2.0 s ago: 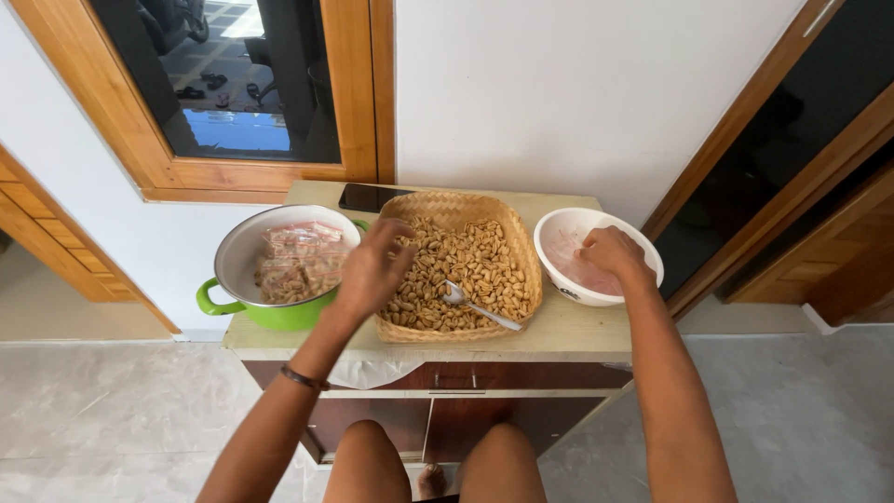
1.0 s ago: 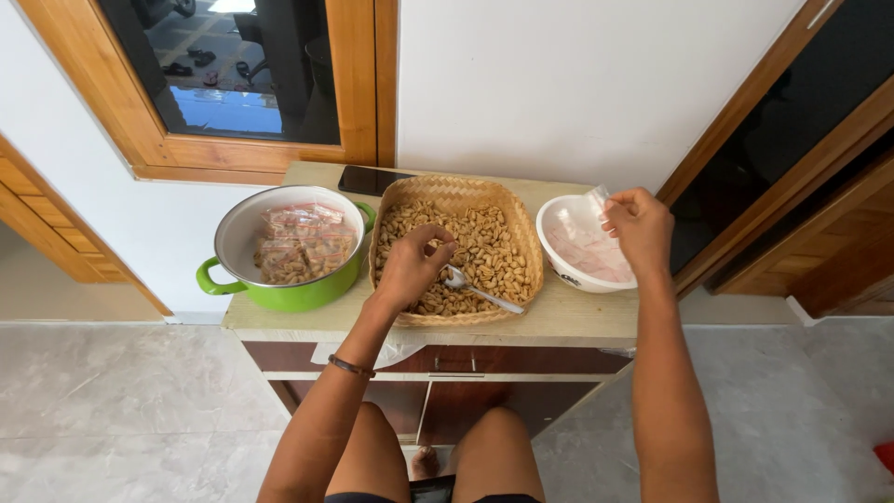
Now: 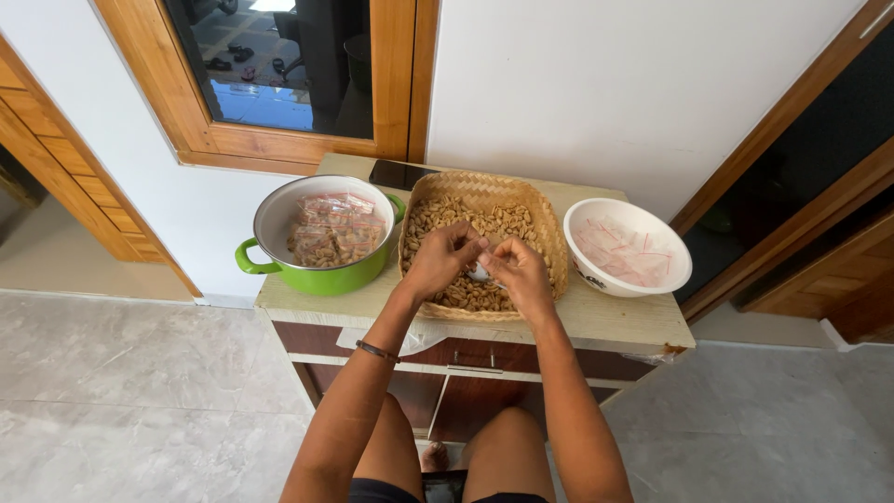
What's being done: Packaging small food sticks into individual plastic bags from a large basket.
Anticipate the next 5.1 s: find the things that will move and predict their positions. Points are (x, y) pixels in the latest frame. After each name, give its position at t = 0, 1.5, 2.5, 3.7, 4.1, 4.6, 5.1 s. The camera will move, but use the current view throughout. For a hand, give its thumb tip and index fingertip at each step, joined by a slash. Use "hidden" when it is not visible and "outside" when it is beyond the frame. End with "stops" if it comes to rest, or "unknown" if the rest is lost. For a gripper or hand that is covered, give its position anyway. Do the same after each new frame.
small clear plastic bag: (479, 257) (488, 250) (491, 251) (490, 261) (487, 263) (487, 259) (453, 228)
left hand: (481, 238)/(480, 251) (487, 241)/(489, 246) (485, 240)/(481, 245) (488, 248)/(483, 256) (498, 268)/(506, 231) (493, 266)/(501, 237) (472, 240)/(461, 202)
right hand: (480, 254)/(493, 260) (497, 250)/(501, 238) (482, 254)/(493, 263) (504, 260)/(493, 257) (506, 257)/(490, 248) (509, 258)/(491, 261) (538, 255)/(534, 245)

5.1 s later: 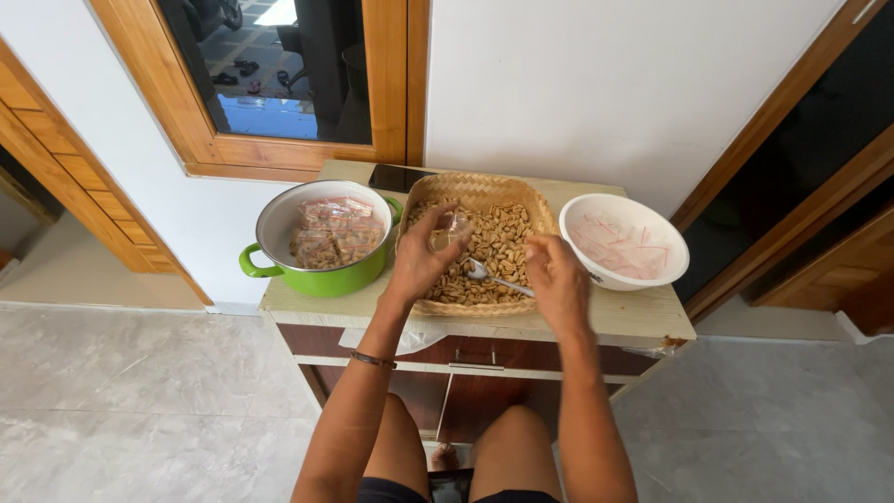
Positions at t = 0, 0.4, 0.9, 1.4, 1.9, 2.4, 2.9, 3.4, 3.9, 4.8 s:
metal spoon: (500, 281) (498, 277) (489, 252) (505, 241) (530, 211) (511, 189) (495, 191) (514, 228) (520, 240) (515, 219)
left hand: (467, 241)/(456, 204) (468, 247)/(455, 209) (468, 244)/(455, 208) (469, 243)/(454, 205) (474, 254)/(463, 210) (478, 259)/(470, 213) (470, 255)/(464, 210) (466, 242)/(453, 204) stops
right hand: (533, 254)/(529, 244) (532, 282)/(533, 280) (506, 244)/(500, 246) (538, 236)/(530, 234) (572, 181)/(562, 190) (530, 140)/(528, 164) (524, 140)/(520, 164) (537, 195)/(534, 205) (549, 210)/(541, 220) (550, 205)/(542, 210)

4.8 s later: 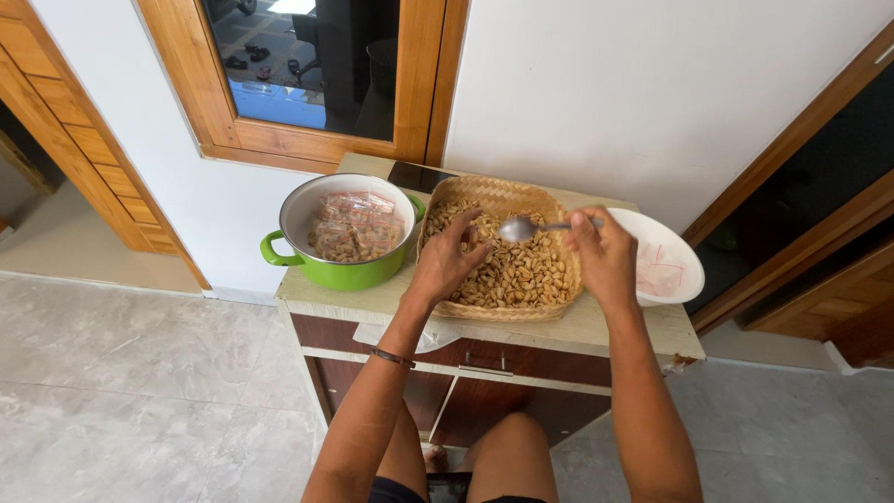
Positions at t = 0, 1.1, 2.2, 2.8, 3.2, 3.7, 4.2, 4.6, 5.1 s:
metal spoon: (545, 226) (507, 284) stops
small clear plastic bag: (475, 236) (490, 257) (498, 270) (488, 265) (486, 280) (495, 266) (497, 268) (494, 265) (489, 260)
left hand: (486, 250)/(478, 212) (493, 252)/(493, 231) (499, 264)/(502, 256) (486, 248)/(487, 242) (475, 232)/(480, 223) (496, 262)/(495, 257) (496, 266)/(496, 256) (492, 257)/(495, 254) (488, 264)/(488, 260)
right hand: (578, 215)/(568, 220) (489, 265)/(491, 254) (510, 253)/(505, 250) (495, 256)/(491, 245) (497, 264)/(497, 261) (505, 257)/(505, 253) (514, 251)/(522, 244) (512, 253)/(518, 242) (493, 268)/(496, 263)

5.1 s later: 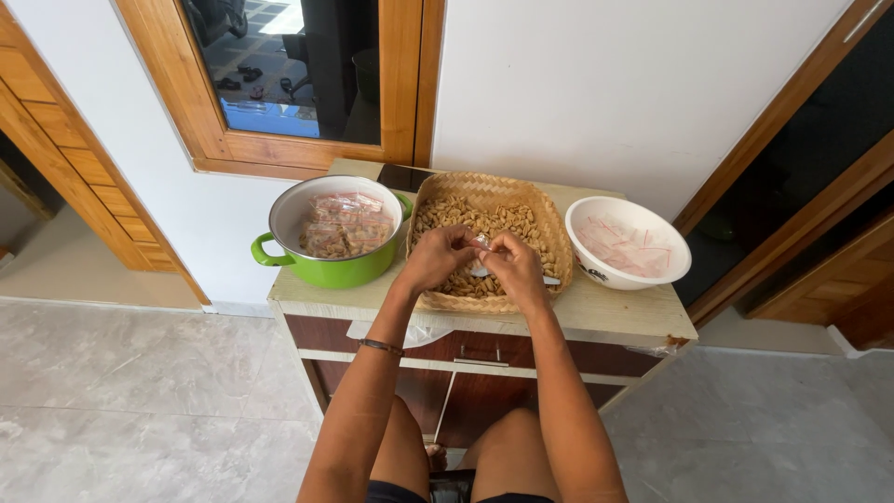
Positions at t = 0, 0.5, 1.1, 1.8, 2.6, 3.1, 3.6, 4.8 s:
small clear plastic bag: (479, 251) (477, 253) (478, 259) (484, 252) (376, 211) hidden hidden hidden
left hand: (478, 254)/(478, 251) (475, 250)/(476, 246) (479, 250)/(481, 246) (485, 266)/(479, 257) (396, 190)/(396, 184) (336, 254)/(342, 246) (384, 236)/(370, 201) (509, 257)/(503, 239)
right hand: (484, 259)/(487, 255) (485, 252)/(486, 238) (485, 249)/(486, 247) (492, 243)/(496, 239) (497, 240)/(495, 235) (491, 240)/(490, 235) (490, 243)/(489, 236) (643, 253)/(639, 253)

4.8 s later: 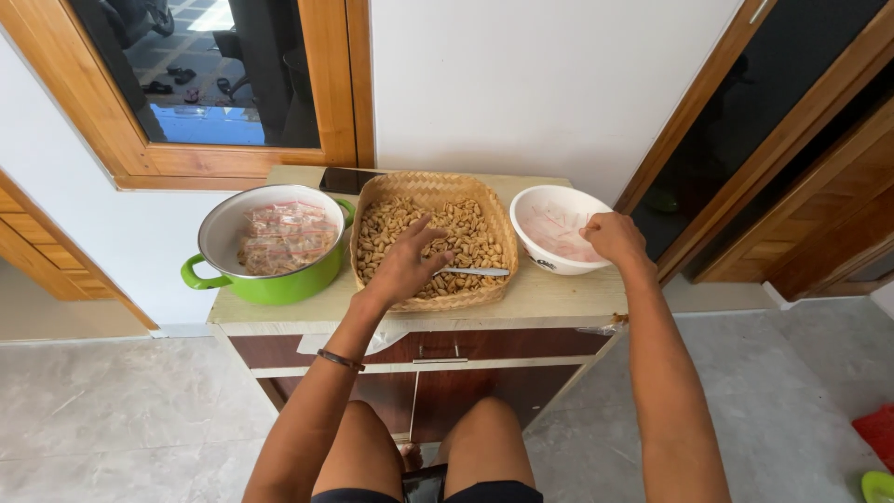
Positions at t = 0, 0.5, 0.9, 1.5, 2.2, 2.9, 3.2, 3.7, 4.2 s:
small clear plastic bag: hidden hidden hidden hidden (579, 201) (435, 251) (437, 257) (434, 250) (433, 245)
left hand: (453, 253)/(447, 234) (427, 239)/(427, 231) (427, 243)/(429, 235) (430, 239)/(429, 233) (429, 241)/(430, 241) (445, 267)/(447, 228) (454, 267)/(451, 232) (442, 252)/(445, 226) (420, 235)/(428, 228)
right hand: (585, 235)/(582, 235) (571, 238)/(574, 240) (569, 241)/(565, 222) (577, 230)/(581, 228) (598, 206)/(589, 193) (445, 244)/(438, 242) (449, 251)/(442, 242) (441, 259)/(435, 246) (437, 251)/(438, 252)

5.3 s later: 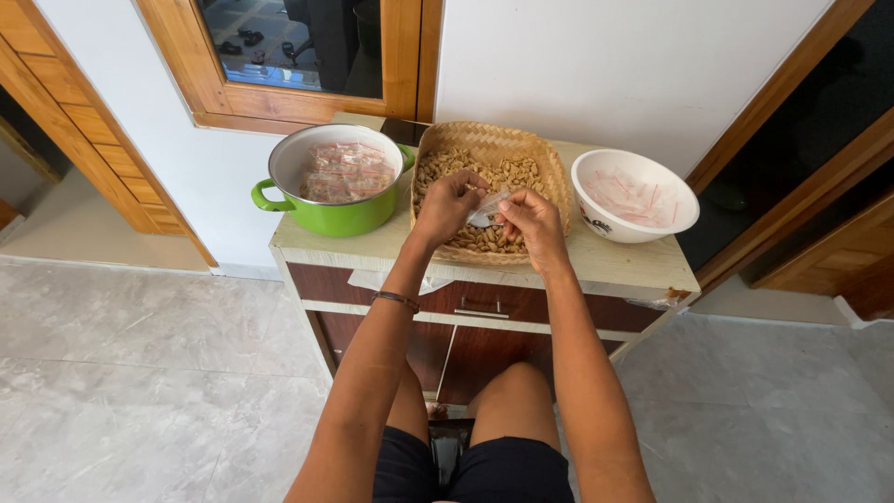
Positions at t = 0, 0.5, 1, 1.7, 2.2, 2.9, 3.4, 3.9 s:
small clear plastic bag: (490, 203) (490, 205) (493, 204) (494, 198) (490, 205) (490, 205) (463, 176) (470, 181)
left hand: (480, 189)/(487, 186) (482, 190)/(487, 187) (484, 198)/(494, 195) (499, 194)/(496, 175) (508, 216)/(505, 190) (506, 214)/(503, 184) (483, 183)/(469, 157) (486, 183)/(475, 157)
right hand: (499, 204)/(501, 205) (489, 210)/(496, 209) (486, 212)/(486, 206) (497, 200)/(504, 207) (508, 194)/(498, 203) (511, 194)/(499, 202) (517, 184)/(519, 175) (525, 225)/(525, 230)

